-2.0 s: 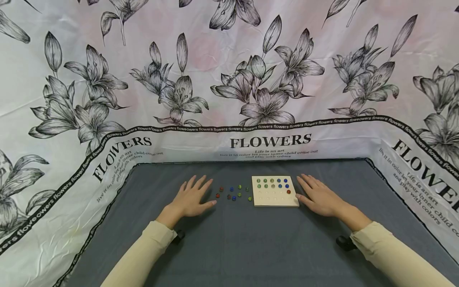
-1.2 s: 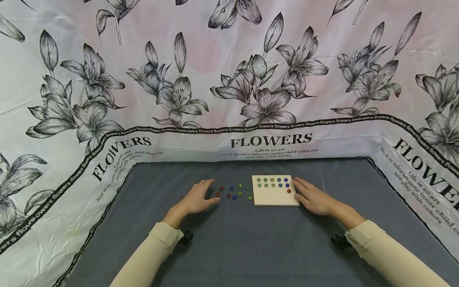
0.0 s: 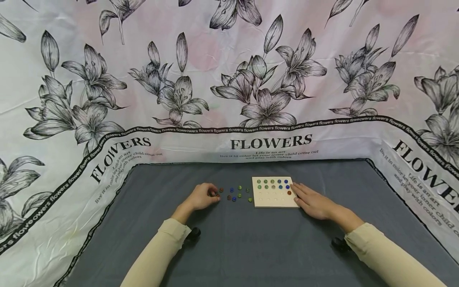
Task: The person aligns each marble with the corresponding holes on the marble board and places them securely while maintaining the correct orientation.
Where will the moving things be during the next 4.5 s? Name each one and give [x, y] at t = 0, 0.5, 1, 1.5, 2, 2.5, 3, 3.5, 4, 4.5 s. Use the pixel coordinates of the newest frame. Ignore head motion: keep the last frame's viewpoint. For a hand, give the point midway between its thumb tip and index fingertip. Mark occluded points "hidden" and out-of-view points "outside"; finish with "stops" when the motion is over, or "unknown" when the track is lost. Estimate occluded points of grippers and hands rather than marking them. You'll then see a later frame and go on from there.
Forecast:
red glass marble: [218, 195] [218, 195] [218, 195] [220, 194] [227, 192] [236, 192] [245, 192] [255, 194] [264, 194] [275, 195]
left hand: [222, 195] [224, 196] [223, 195] [225, 194] [232, 191] [241, 192] [250, 192] [259, 193] [268, 194] [278, 195]

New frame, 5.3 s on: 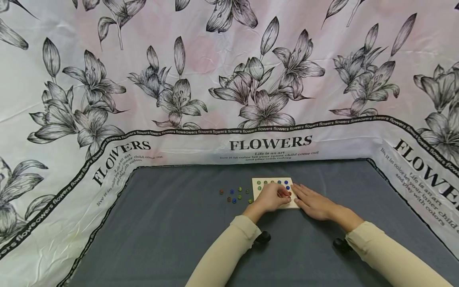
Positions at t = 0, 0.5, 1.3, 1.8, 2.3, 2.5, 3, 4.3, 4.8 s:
left hand: [292, 197] [294, 198] [281, 196] [261, 194] [241, 189] [234, 187] [227, 185] [227, 190] [227, 191]

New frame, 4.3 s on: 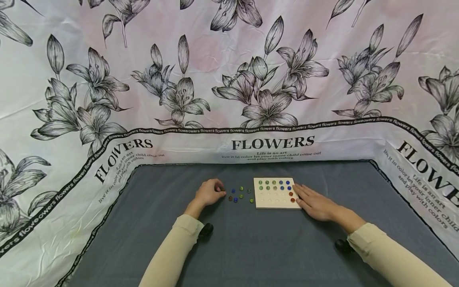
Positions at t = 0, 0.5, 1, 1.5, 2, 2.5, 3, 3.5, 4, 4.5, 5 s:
amber glass marble: [223, 191] [223, 191] [223, 191] [226, 189] [234, 188] [244, 189] [253, 190] [262, 190] [269, 192] [277, 194] [282, 194]
left hand: [228, 189] [228, 191] [227, 191] [231, 189] [239, 188] [248, 188] [257, 189] [266, 190] [274, 191] [280, 194] [285, 194]

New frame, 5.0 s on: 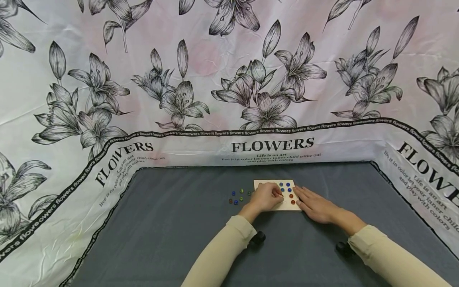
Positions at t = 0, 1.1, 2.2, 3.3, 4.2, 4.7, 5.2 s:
left hand: [285, 196] [286, 194] [271, 194] [236, 190] [236, 198] stops

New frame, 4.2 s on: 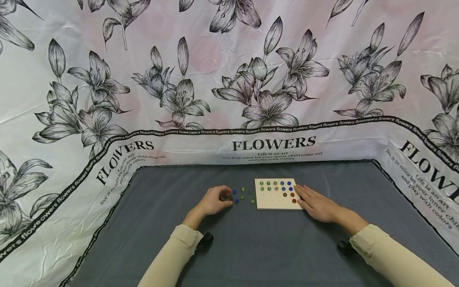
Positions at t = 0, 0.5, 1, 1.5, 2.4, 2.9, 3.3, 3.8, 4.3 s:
reddish-brown glass marble: [232, 199] [232, 199] [232, 200] [231, 199] [232, 198] [240, 196] [248, 195] [257, 195] [266, 196]
left hand: [236, 197] [237, 198] [237, 200] [236, 199] [237, 197] [245, 196] [252, 195] [261, 195] [271, 196]

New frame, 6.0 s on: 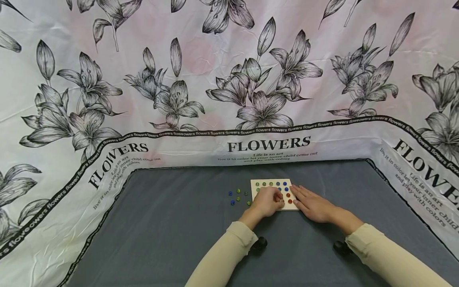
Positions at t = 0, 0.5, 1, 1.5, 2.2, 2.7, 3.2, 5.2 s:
left hand: [286, 200] [285, 199] [271, 199] [248, 196] [235, 192] stops

